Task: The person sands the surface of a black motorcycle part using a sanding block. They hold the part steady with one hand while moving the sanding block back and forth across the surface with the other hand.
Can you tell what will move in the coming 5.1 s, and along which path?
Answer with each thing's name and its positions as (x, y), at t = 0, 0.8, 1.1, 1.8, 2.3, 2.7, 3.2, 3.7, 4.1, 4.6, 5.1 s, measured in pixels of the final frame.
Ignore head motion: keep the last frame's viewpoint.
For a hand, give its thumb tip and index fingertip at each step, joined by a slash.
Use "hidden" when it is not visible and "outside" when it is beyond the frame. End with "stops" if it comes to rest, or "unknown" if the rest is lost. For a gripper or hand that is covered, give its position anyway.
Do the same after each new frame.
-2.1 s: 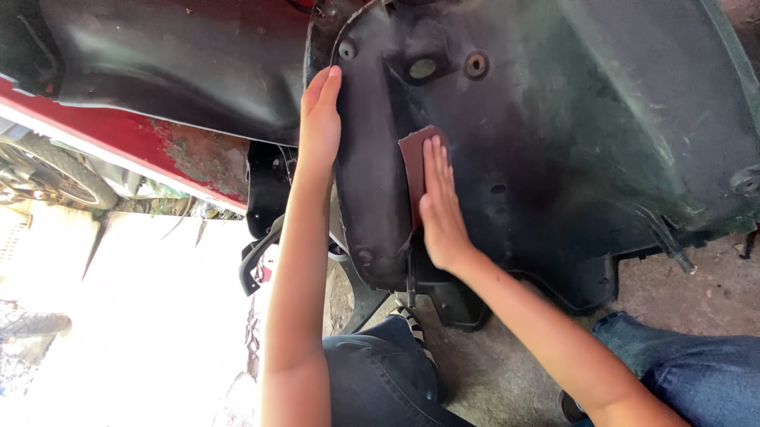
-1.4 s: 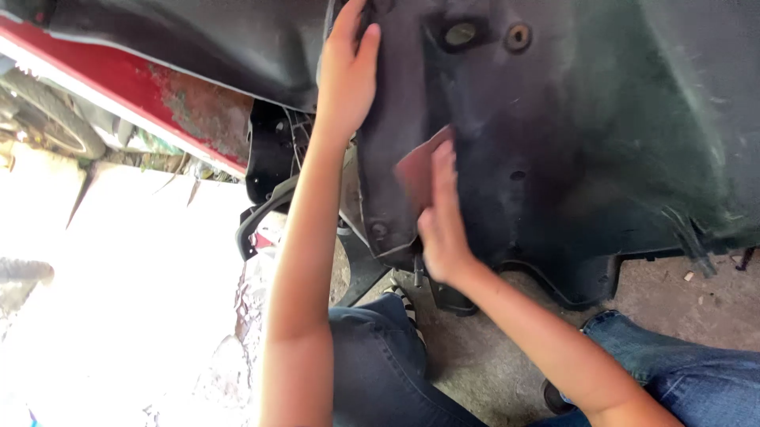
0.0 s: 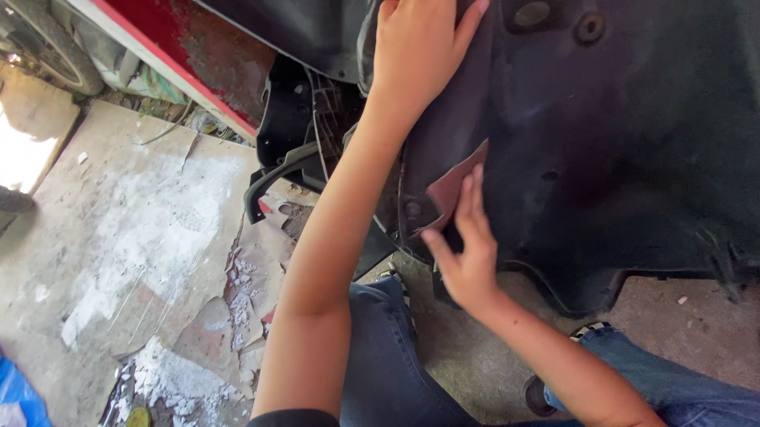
reddish-brown sandpaper sheet: (454, 190) (462, 169) (510, 133) (487, 84) (472, 35) (496, 53) (506, 63) (503, 54) (513, 72) (594, 88) outside
black plastic motorcycle leg shield panel: (582, 125) (632, 126) (641, 130) (621, 127) (613, 126) (610, 123) (608, 131) (602, 136) (601, 136) (611, 146) (623, 130)
left hand: (484, 1)/outside (486, 15)/outside (485, 14)/outside outside outside outside outside outside outside stops
right hand: (424, 233)/(465, 179) (452, 221)/(481, 159) (481, 176)/(510, 122) (487, 122)/(502, 64) (481, 66)/(495, 17) (484, 81)/(508, 42) (506, 94)/(524, 39) (518, 76)/(533, 28) (490, 113)/(540, 53) (650, 79)/(615, 34) (557, 59)/outside

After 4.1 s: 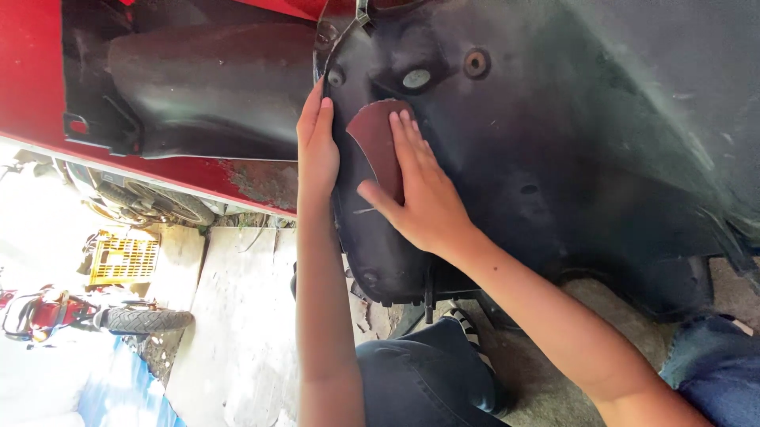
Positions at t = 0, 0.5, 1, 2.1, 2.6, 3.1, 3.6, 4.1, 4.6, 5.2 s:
reddish-brown sandpaper sheet: (379, 140) (451, 126) (404, 58) (380, 52) (392, 51) (377, 43) (382, 55) (458, 136) (497, 96) (481, 101)
black plastic motorcycle leg shield panel: (537, 140) (544, 149) (526, 139) (492, 132) (493, 135) (492, 135) (506, 134) (503, 142) stops
right hand: (369, 180)/(401, 113) (485, 105)/(452, 75) (416, 113)/(392, 60) (417, 97)/(382, 84) (433, 96)/(400, 81) (411, 105)/(391, 79) (402, 109)/(364, 60) (461, 178)/(436, 151) (491, 133)/(466, 86) (497, 144)/(468, 105)

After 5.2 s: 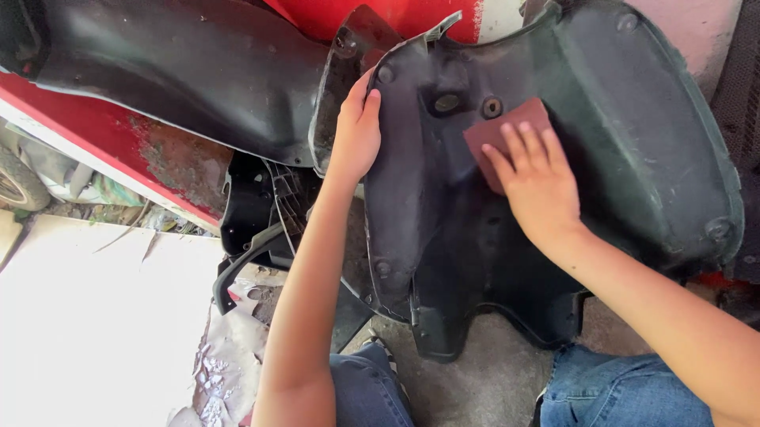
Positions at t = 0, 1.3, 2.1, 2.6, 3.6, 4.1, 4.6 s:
reddish-brown sandpaper sheet: (508, 140) (560, 82) (510, 82) (523, 72) (532, 93) (528, 99) (552, 76)
right hand: (513, 175)/(495, 140) (519, 138)/(530, 69) (476, 107)/(487, 65) (509, 105)/(496, 61) (502, 141)/(507, 87) (475, 161)/(506, 91) (540, 105)/(540, 76)

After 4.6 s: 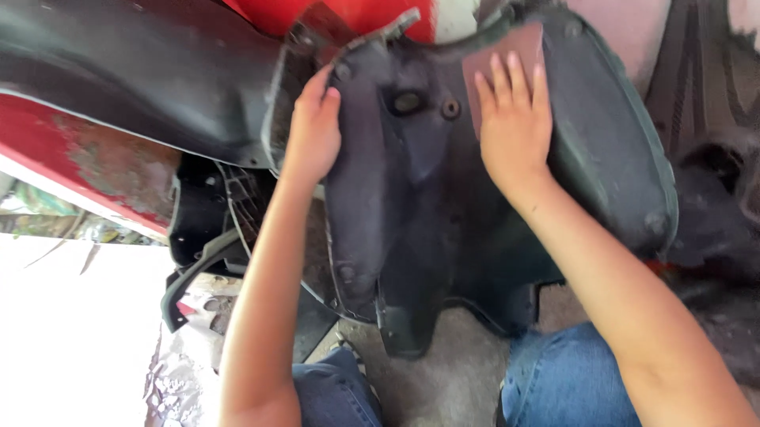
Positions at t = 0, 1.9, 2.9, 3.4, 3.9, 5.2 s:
reddish-brown sandpaper sheet: (505, 74) (519, 67) (529, 96) (538, 81) (536, 58) (552, 107)
right hand: (495, 102)/(493, 73) (494, 103)/(488, 54) (493, 126)/(552, 64) (502, 126)/(552, 64) (507, 89)/(556, 28) (538, 139)/(582, 83)

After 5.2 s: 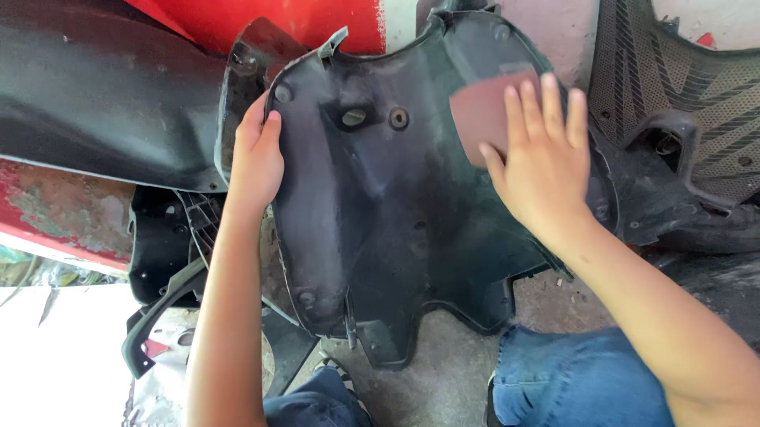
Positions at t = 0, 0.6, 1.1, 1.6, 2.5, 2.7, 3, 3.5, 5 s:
reddish-brown sandpaper sheet: (496, 116) (504, 105) (533, 147) (541, 178) (528, 149) (548, 176) (546, 171) (553, 183) (503, 141)
black plastic motorcycle leg shield panel: (435, 180) (434, 181) (446, 192) (440, 190) (435, 183) stops
left hand: (274, 112)/(279, 88) (279, 108)/(284, 86) (301, 118)/(291, 99) (301, 110)/(291, 101) (298, 109)/(286, 92) (302, 113)/(286, 96) (297, 108)/(285, 94) (300, 112)/(289, 96) (292, 103)/(283, 90)
right hand: (488, 147)/(520, 92) (487, 141)/(530, 76) (520, 180)/(560, 121) (522, 216)/(562, 156) (513, 195)/(549, 135) (531, 212)/(560, 160) (530, 215)/(556, 166) (513, 232)/(558, 173) (492, 181)/(494, 134)

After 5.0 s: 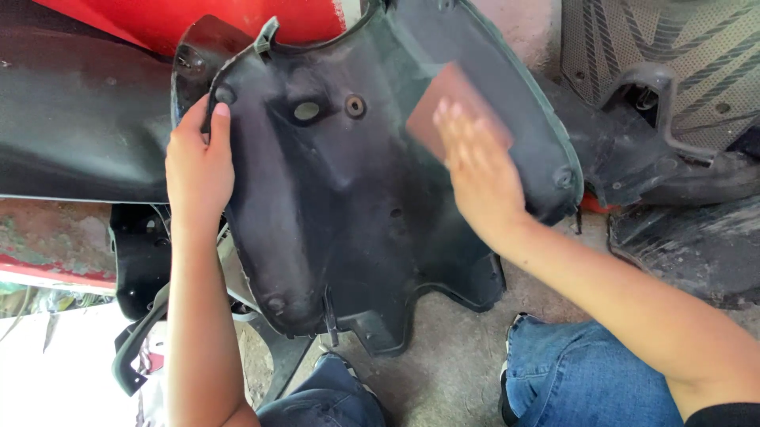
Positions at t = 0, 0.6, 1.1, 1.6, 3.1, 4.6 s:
reddish-brown sandpaper sheet: (457, 116) (438, 75) (410, 78) (395, 85) (504, 135) (415, 162)
right hand: (453, 160)/(445, 110) (436, 113)/(434, 61) (408, 114)/(402, 65) (410, 114)/(393, 67) (495, 182)/(486, 145) (418, 215)/(421, 160)

